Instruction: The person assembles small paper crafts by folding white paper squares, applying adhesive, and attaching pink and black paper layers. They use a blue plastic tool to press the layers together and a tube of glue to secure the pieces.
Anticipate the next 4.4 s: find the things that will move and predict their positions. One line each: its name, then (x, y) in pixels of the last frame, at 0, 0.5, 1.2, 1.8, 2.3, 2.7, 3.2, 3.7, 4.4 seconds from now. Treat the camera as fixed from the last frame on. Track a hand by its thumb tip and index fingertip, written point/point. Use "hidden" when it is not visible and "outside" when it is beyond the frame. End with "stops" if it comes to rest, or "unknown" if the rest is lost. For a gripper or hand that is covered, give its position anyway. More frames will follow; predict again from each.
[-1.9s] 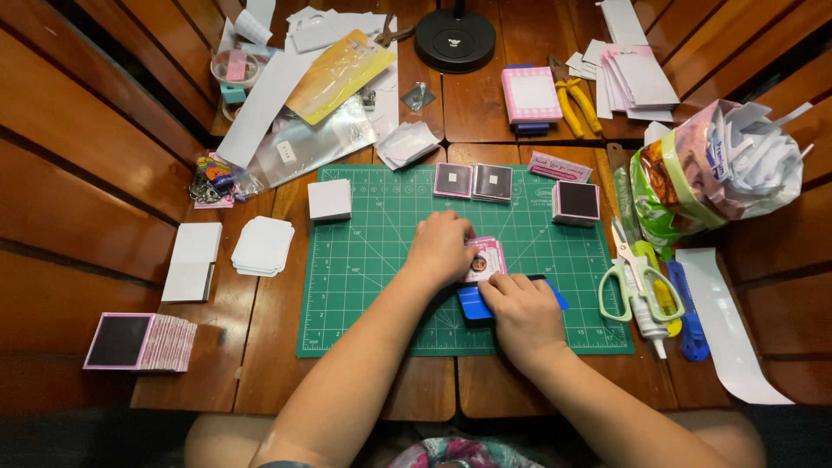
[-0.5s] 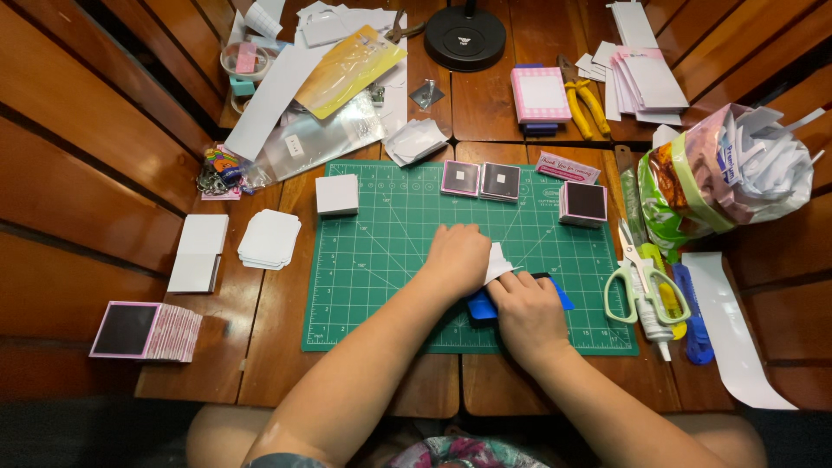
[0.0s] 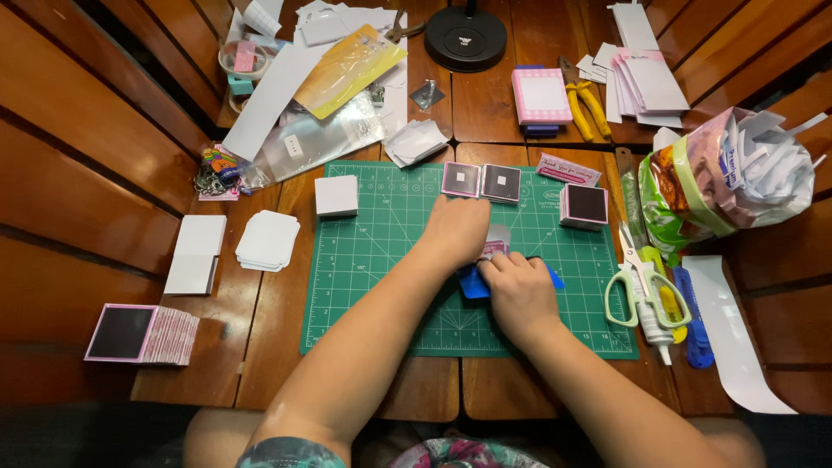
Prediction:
blue plastic squeegee: (507, 281) (502, 269) (517, 269) (505, 276) (505, 271) (503, 268) (526, 287) (500, 262) (504, 268)
translucent adhesive backing sheet: (497, 237) (504, 201) (408, 229) (411, 237) stops
left hand: (478, 223)/(479, 228) (479, 186)/(481, 187) (394, 229)/(393, 230) (397, 235)/(396, 237) stops
right hand: (493, 275)/(485, 270) (490, 258)/(485, 259) (492, 270)/(493, 255) (494, 270)/(486, 269) (490, 266)/(489, 268) (489, 263)/(488, 264) (521, 291)/(502, 281) (493, 258)/(484, 256) (495, 261)/(490, 265)

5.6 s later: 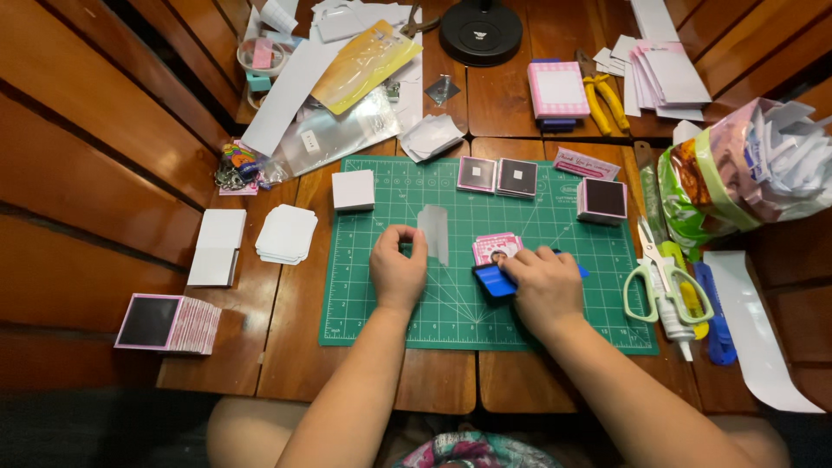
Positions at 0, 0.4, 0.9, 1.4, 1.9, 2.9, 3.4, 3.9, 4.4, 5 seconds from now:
blue plastic squeegee: (525, 274) (520, 266) (523, 267) (516, 258) (529, 282) (533, 273) (538, 274) (530, 257) (577, 245) (580, 274)
translucent adhesive backing sheet: (433, 233) (433, 232) (432, 233) (431, 231) (431, 232) (472, 186) (444, 128) hidden hidden hidden
left hand: (417, 234)/(415, 238) (417, 234)/(414, 238) (417, 234)/(414, 239) (417, 234)/(414, 239) (415, 234)/(414, 239) (450, 183)/(446, 187) (438, 124)/(430, 122) (467, 226)/(468, 212) (498, 272)/(467, 238) (500, 268)/(482, 241)
right hand: (519, 272)/(508, 270) (511, 259)/(505, 262) (514, 261)/(510, 264) (494, 255)/(508, 251) (519, 278)/(516, 280) (514, 269)/(511, 271) (520, 271)/(505, 260) (511, 254)/(503, 253) (575, 259)/(576, 230) (566, 270)/(599, 232)

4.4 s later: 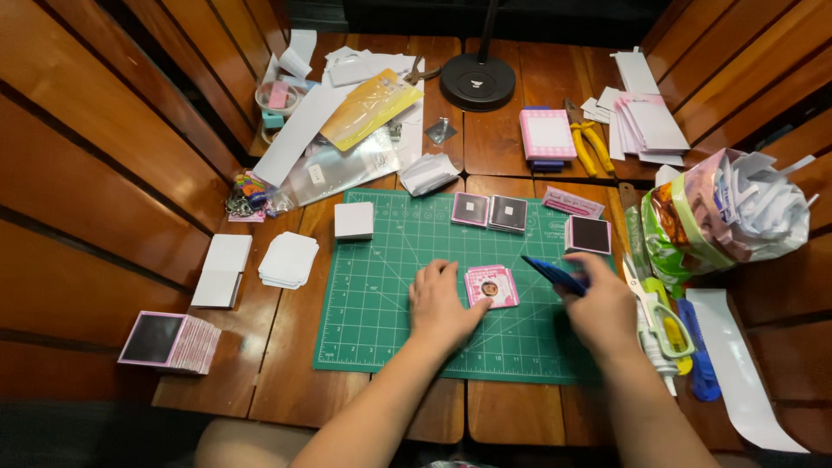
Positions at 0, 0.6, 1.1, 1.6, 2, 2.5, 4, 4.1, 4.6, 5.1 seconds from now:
blue plastic squeegee: (556, 277) (563, 306) (574, 305) stops
pink-bordered square photo card: (491, 287) (488, 283) (494, 285) (490, 263) (489, 258) (498, 258) (505, 256) (504, 256) (497, 265) (493, 267)
left hand: (486, 301)/(457, 268) (488, 298)/(471, 271) (481, 284)/(485, 280) (475, 264)/(472, 263) (460, 244)/(468, 250) (481, 252)/(484, 250) (490, 263)/(488, 261) (490, 259)/(486, 258) (480, 252)/(479, 252) (475, 255)/(475, 258)
right hand: (559, 291)/(560, 263) (552, 302)/(583, 266) (495, 288)/(487, 281) (478, 264)/(485, 255) (478, 253)/(485, 249) (490, 253)/(492, 247) (497, 249)/(498, 245) (494, 251)/(497, 246) (482, 259)/(488, 254) (474, 262)/(488, 261)

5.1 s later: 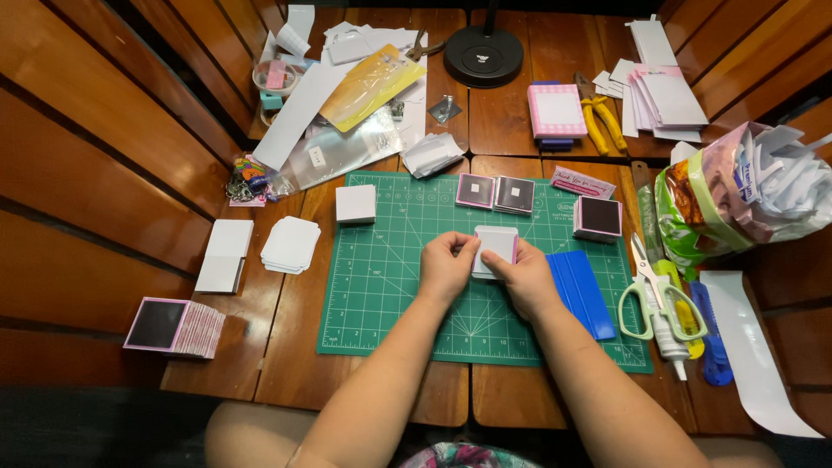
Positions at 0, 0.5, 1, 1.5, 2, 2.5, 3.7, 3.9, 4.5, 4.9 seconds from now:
left hand: (477, 239)/(477, 243) (473, 227)/(479, 235) (483, 234)/(482, 237) (480, 248)/(480, 252) (473, 253)/(478, 256) (484, 261)/(479, 254) (481, 266)/(476, 243) (478, 257)/(474, 241) (477, 251)/(473, 252) (475, 244)/(475, 247)
right hand: (476, 247)/(489, 246) (476, 248)/(488, 245) (484, 250)/(491, 246) (489, 249)/(496, 247) (492, 246)/(497, 244) (492, 248)/(497, 245) (485, 253)/(489, 246) (482, 254)/(488, 247) (489, 249)/(497, 240) (495, 246)/(499, 236)

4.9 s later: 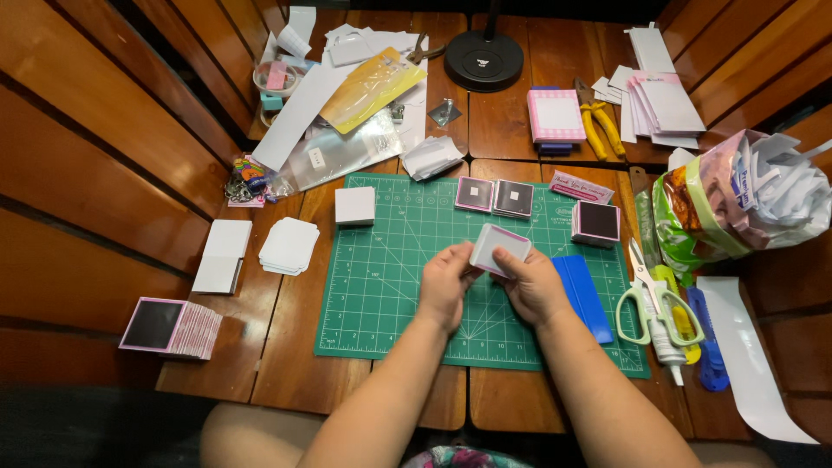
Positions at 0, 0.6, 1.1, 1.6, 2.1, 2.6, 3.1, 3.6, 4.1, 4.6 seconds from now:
right hand: (494, 248)/(499, 238) (492, 254)/(494, 242) (485, 255)/(490, 245) (490, 252)/(493, 240) (493, 249)/(495, 241) (483, 257)/(489, 247) (479, 261)/(487, 249) (470, 259)/(481, 251) (471, 258)/(483, 252) (476, 255)/(487, 249)

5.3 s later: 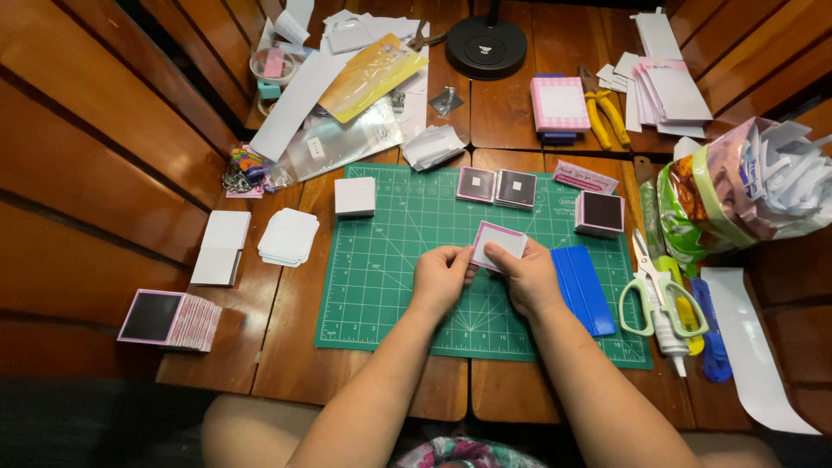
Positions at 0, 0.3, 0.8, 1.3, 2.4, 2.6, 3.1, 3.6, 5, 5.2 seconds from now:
pink-bordered square photo card: (498, 247) (497, 249) (495, 253) (492, 257) (492, 257) (491, 260) (486, 264) (482, 253) (495, 260) (496, 259)
left hand: (469, 247)/(474, 256) (470, 256)/(474, 258) (473, 244)/(474, 247) (478, 232)/(477, 233) (477, 259)/(474, 237) (471, 242)/(471, 239) (484, 251)/(483, 245) (483, 249)/(477, 243) (486, 234)/(486, 237) (486, 234)/(485, 243)
right hand: (483, 243)/(494, 238) (483, 245)/(494, 241) (475, 252)/(487, 245) (472, 255)/(482, 246) (474, 254)/(484, 247) (474, 258)/(483, 251) (469, 273)/(477, 259) (481, 255)/(488, 248) (484, 254)/(493, 250) (486, 254)/(496, 249)

